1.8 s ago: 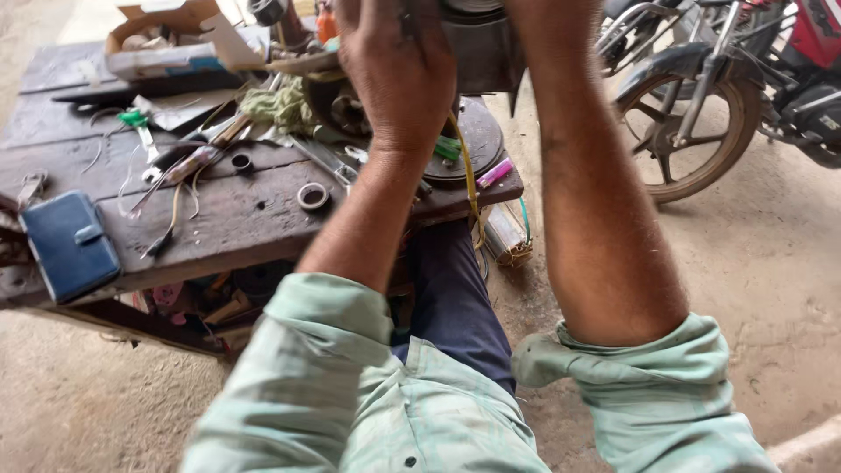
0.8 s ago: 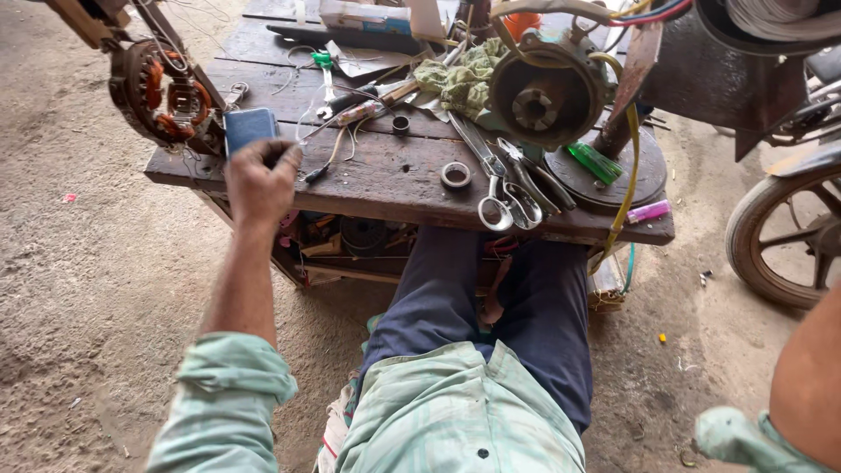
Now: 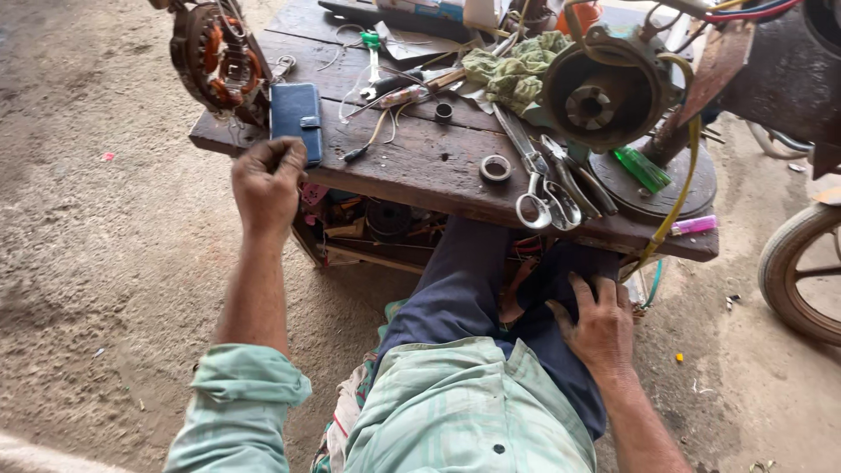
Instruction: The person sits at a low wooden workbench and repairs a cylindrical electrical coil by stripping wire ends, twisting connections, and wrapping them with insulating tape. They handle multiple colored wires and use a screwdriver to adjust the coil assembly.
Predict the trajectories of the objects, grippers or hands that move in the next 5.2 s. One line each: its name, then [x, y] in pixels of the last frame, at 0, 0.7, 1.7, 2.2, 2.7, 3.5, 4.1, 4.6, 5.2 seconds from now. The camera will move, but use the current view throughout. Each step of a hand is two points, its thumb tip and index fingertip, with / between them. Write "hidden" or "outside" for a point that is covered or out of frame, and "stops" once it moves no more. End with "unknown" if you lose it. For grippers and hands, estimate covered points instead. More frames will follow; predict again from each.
green-handled screwdriver: [373, 41] [373, 41] hidden hidden [453, 165] [465, 340] [468, 346] [502, 334] [523, 352]
thin pale yellow insulating sleeve: hidden hidden hidden hidden hidden [504, 297] [504, 297] [511, 282] [517, 271]
left hand: [302, 144]/[304, 148] [475, 235]/[472, 229] [413, 51]/[410, 30] unknown
right hand: [553, 305]/[575, 278] [566, 292]/[580, 281] [548, 297]/[554, 292] [541, 298]/[548, 294] [569, 296]/[574, 290] [548, 327]/[549, 318] [507, 331]/[507, 319] [486, 354]/[484, 349] [504, 356]/[500, 354]

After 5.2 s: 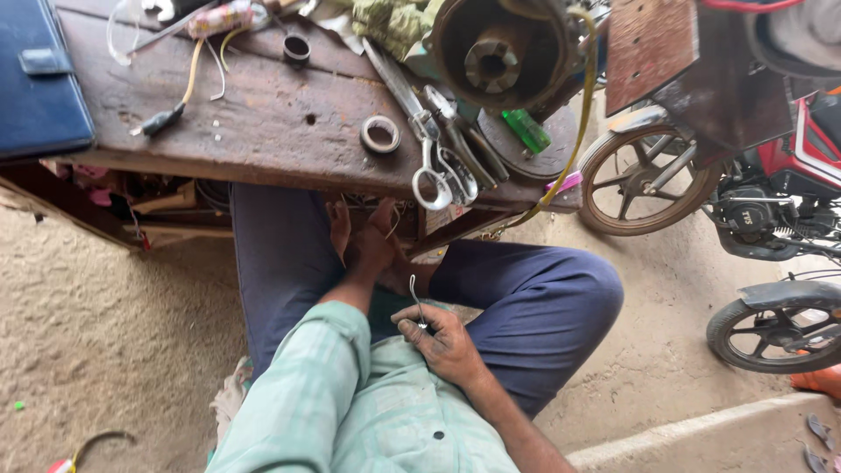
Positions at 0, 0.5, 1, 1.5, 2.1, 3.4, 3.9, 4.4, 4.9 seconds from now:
green-handled screwdriver: [422, 319] [435, 278] [426, 291] [420, 312] [412, 341] [595, 130] [671, 162] [671, 110] [676, 85]
thin pale yellow insulating sleeve: [393, 221] [397, 295] [403, 283] [396, 184] [385, 253] [507, 166] [539, 208] [510, 239] [512, 244]
left hand: [400, 233]/[390, 200] [364, 251]/[385, 277] [282, 247]/[315, 262] [286, 252]/[287, 261] [232, 316]/[203, 287] outside [558, 18]/outside [613, 43]/[623, 13] [599, 49]/[623, 9]
right hand: [401, 324]/[397, 322] [416, 282]/[401, 272] [408, 310]/[402, 301] [371, 311]/[365, 298] [405, 359]/[402, 350] [579, 161]/[633, 95] [649, 183]/[689, 175] [660, 72]/[682, 60] [658, 54]/[693, 35]

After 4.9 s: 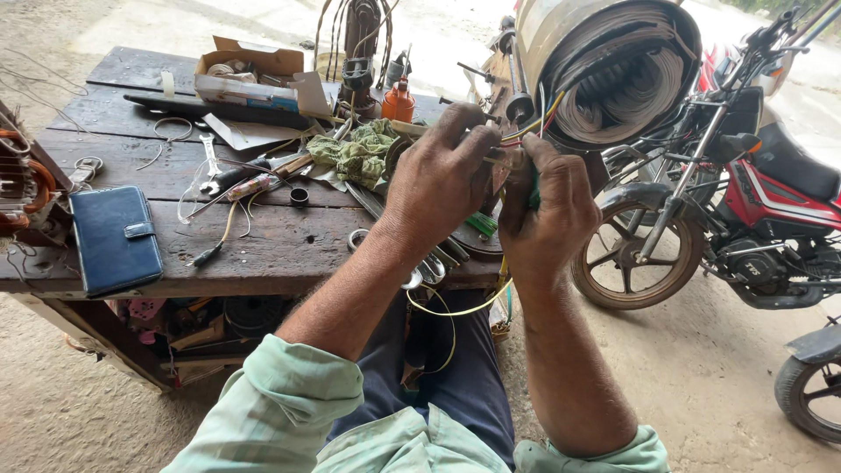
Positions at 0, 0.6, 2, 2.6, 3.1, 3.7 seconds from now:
green-handled screwdriver: [536, 168] [504, 149] [425, 83] [399, 121] [380, 100] [377, 69]
thin pale yellow insulating sleeve: [480, 306] [456, 283] [472, 274] [469, 268] [471, 236] [456, 250]
cylindrical motor stator coil with colored leads: [612, 74] [612, 74] [612, 75] [585, 75] [585, 69] [578, 83]
left hand: [491, 158]/[492, 134] [483, 167]/[510, 115] [414, 87]/[410, 106] [425, 83]/[425, 104] [407, 69]/[412, 91] [430, 57]/[400, 67]
right hand: [518, 154]/[531, 140] [512, 161]/[516, 128] [525, 110]/[637, 78] [528, 99]/[620, 67] [515, 94]/[616, 61] [529, 97]/[616, 66]

